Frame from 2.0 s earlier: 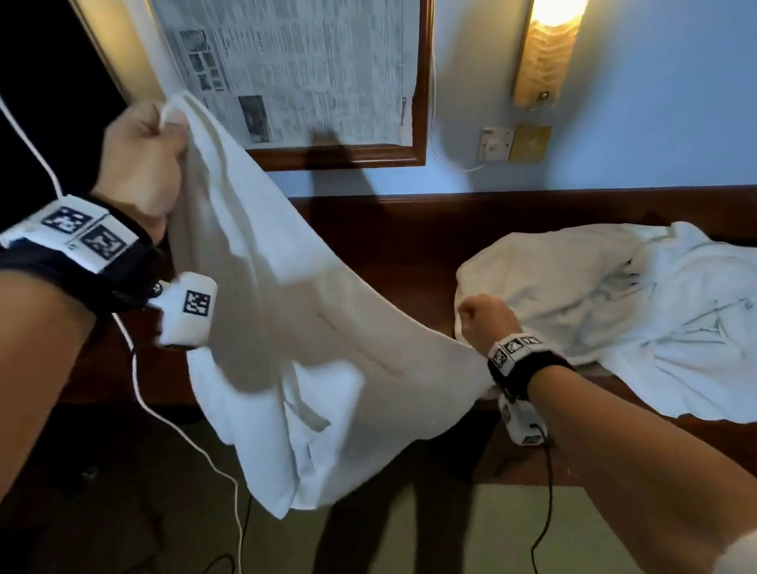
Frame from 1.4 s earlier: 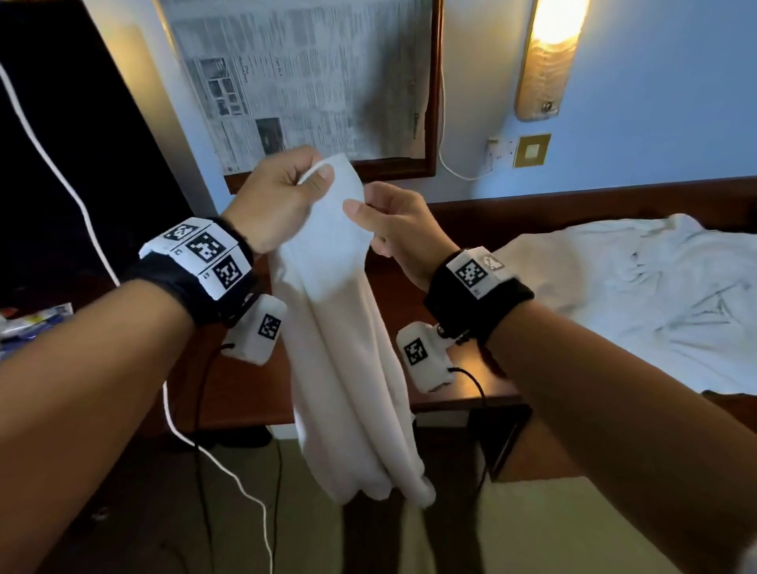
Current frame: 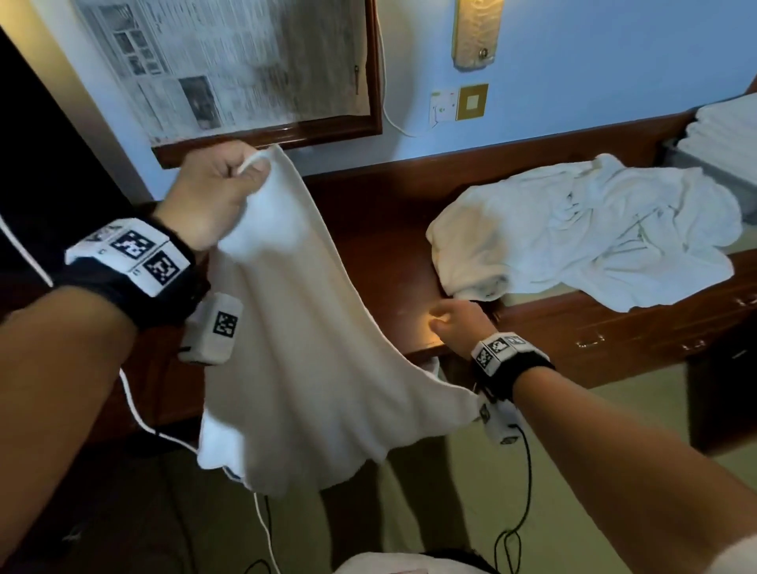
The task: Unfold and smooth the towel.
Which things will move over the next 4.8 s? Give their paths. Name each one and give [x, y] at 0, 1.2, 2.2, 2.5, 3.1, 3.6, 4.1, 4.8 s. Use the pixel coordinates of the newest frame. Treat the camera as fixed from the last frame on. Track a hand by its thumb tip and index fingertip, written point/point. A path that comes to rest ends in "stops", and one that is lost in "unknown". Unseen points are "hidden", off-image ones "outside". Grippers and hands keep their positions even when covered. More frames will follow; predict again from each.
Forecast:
white towel with gold hotel lettering: [302, 349] [371, 192] [373, 213] [376, 208] [360, 221] [368, 217] [373, 226] [375, 249]
left hand: [271, 161]/[261, 181] [333, 45]/[326, 50] [364, 121]/[359, 113] [350, 117]/[347, 135] [290, 114]/[289, 111] [360, 126]/[342, 154] [310, 147]/[316, 153] [287, 198]/[297, 207]
right hand: [433, 323]/[429, 313] outside outside outside outside outside outside outside

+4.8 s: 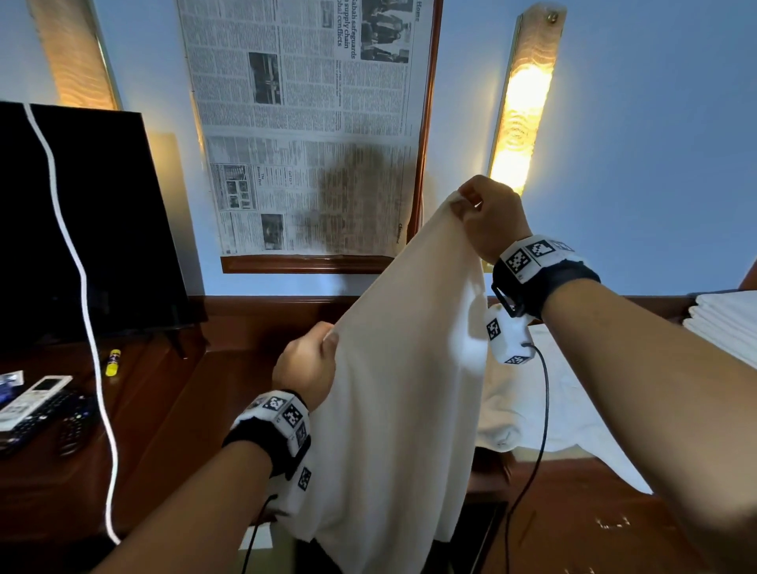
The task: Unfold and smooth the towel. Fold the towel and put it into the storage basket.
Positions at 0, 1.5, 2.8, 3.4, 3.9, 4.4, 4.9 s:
white towel with gold hotel lettering: [400, 391] [361, 468] [292, 506] [303, 461] [324, 392] [321, 421] [320, 416]
left hand: [332, 332]/[338, 339] [225, 503]/[223, 498] [51, 422]/[61, 437] unknown
right hand: [462, 196]/[458, 193] [445, 326]/[436, 328] [519, 421]/[520, 424] [482, 377]/[487, 369] [418, 331]/[426, 328] [384, 403]/[394, 389] [381, 419]/[390, 403]

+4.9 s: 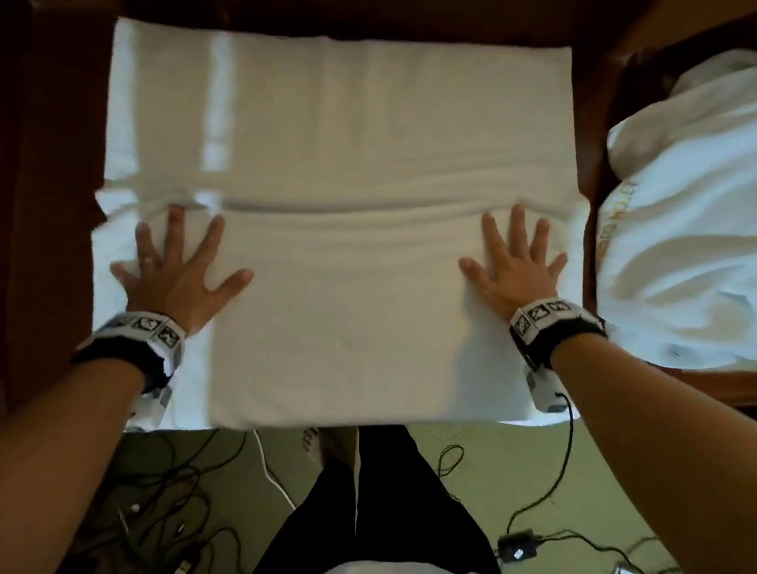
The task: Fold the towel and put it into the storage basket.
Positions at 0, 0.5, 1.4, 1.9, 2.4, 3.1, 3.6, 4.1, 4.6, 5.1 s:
white towel with gold hotel lettering: [343, 243] [340, 235] [334, 226] [332, 257] [336, 290] [345, 231] [345, 207] [338, 245] stops
left hand: [250, 274]/[218, 221] [250, 308]/[220, 255] [228, 379]/[192, 324] [220, 431]/[232, 364] [141, 449]/[161, 455] [84, 226]/[96, 241] [232, 306]/[206, 256] [303, 358]/[284, 301] [305, 334]/[287, 281] [248, 327]/[222, 274]
right hand: [465, 263]/[485, 221] [457, 293]/[478, 245] [483, 346]/[505, 303] [476, 413]/[473, 358] [537, 440]/[525, 432] [590, 229]/[568, 227] [476, 292]/[491, 248] [341, 364]/[347, 311] [446, 295]/[460, 248] [427, 316]/[446, 266]

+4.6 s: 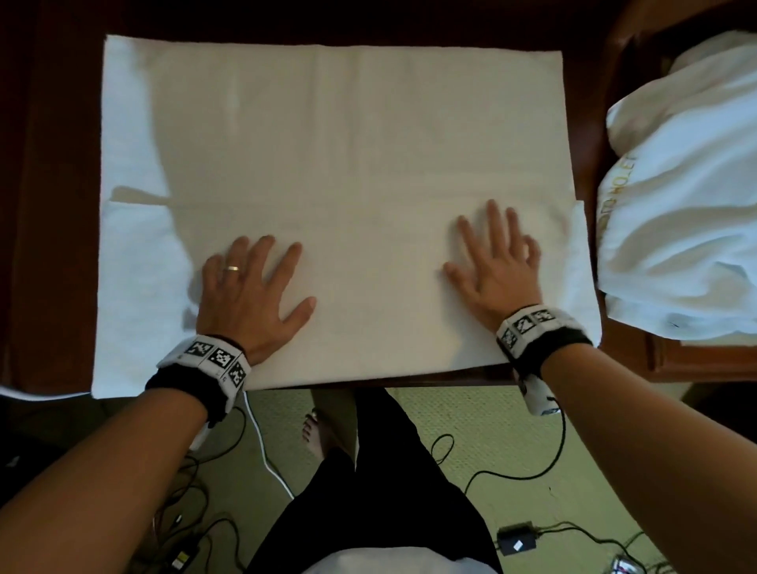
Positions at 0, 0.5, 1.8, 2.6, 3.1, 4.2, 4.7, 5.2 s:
white towel with gold hotel lettering: [341, 215] [341, 216] [344, 234] [339, 289] [339, 295] [331, 299] stops
left hand: [311, 302]/[293, 251] [254, 295]/[228, 242] [221, 85]/[210, 60] [195, 346]/[198, 307] [208, 372]/[223, 324] [220, 339]/[194, 282] [326, 320]/[305, 264] [323, 322]/[304, 267]
right hand: [451, 264]/[464, 220] [432, 286]/[451, 237] [494, 103]/[501, 94] [516, 365]/[516, 338] [542, 380]/[521, 324] [396, 351]/[420, 295] [397, 323]/[406, 270] [438, 289]/[449, 241]

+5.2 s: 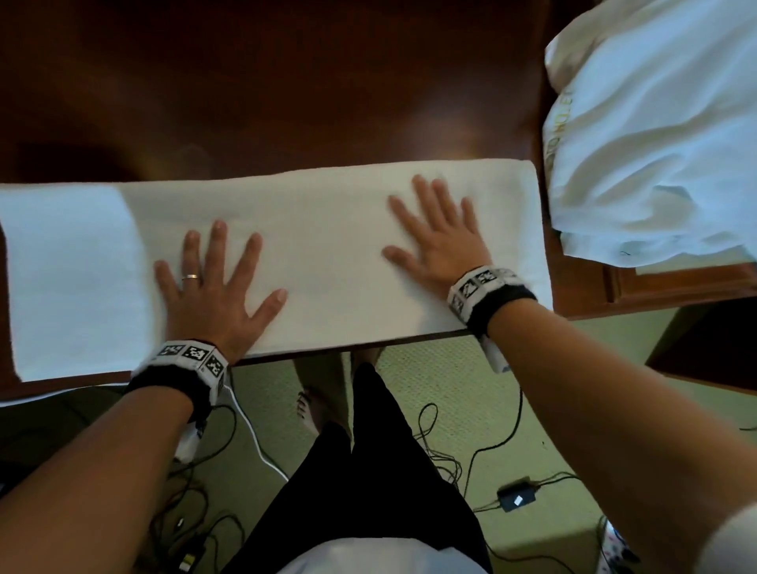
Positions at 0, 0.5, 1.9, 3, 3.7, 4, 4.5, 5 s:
white towel with gold hotel lettering: [284, 266] [269, 276] [422, 205] [404, 225] [401, 241] [485, 239] outside outside
left hand: [279, 293]/[253, 240] [264, 296]/[237, 243] [292, 262]/[301, 218] [283, 297]/[295, 284] [360, 268]/[346, 251] [477, 213]/[430, 197] outside outside
right hand: [391, 246]/[399, 198] [522, 286]/[526, 260] [395, 320]/[389, 284] [431, 371]/[428, 343] [431, 288]/[459, 295] [532, 276]/[562, 282] outside outside

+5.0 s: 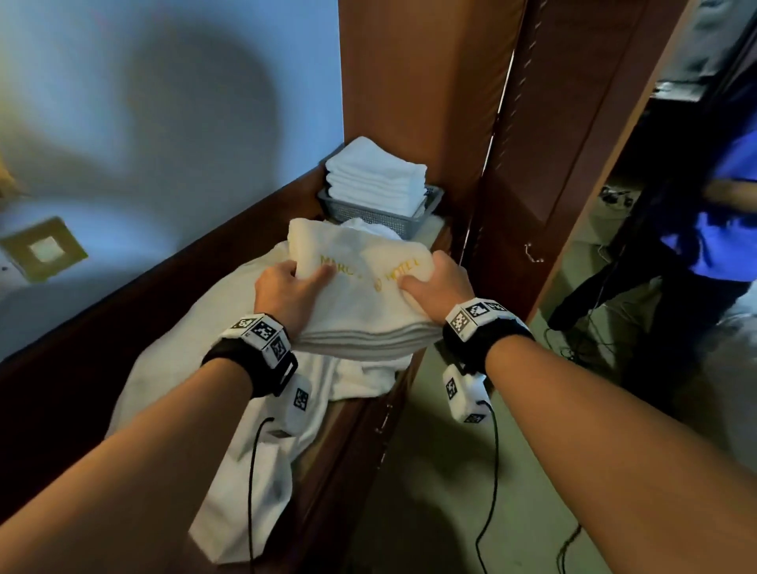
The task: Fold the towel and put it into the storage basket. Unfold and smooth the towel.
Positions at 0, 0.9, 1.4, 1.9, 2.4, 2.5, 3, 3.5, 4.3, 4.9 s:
white towel with gold hotel lettering: [361, 286] [393, 151] [389, 131] [374, 152] [378, 150] stops
crumpled white towel: hidden hidden hidden hidden [343, 328] [343, 328] [343, 328] [314, 350] [288, 327] [240, 292]
left hand: [334, 261]/[321, 280] [385, 155]/[381, 159] [399, 134]/[394, 141] [391, 161]/[383, 173] [376, 157]/[362, 149] [374, 163]/[360, 158] [349, 189]/[344, 193] [309, 269]/[299, 255] [265, 226]/[258, 233] [81, 96]/[61, 108]
right hand: [400, 277]/[424, 269] [418, 141]/[429, 134] [413, 125]/[420, 120] [407, 161]/[408, 153] [395, 165]/[399, 162] [397, 167]/[400, 163] [393, 164]/[396, 166] [367, 246]/[355, 238] [354, 192]/[347, 190] [291, 89]/[274, 81]

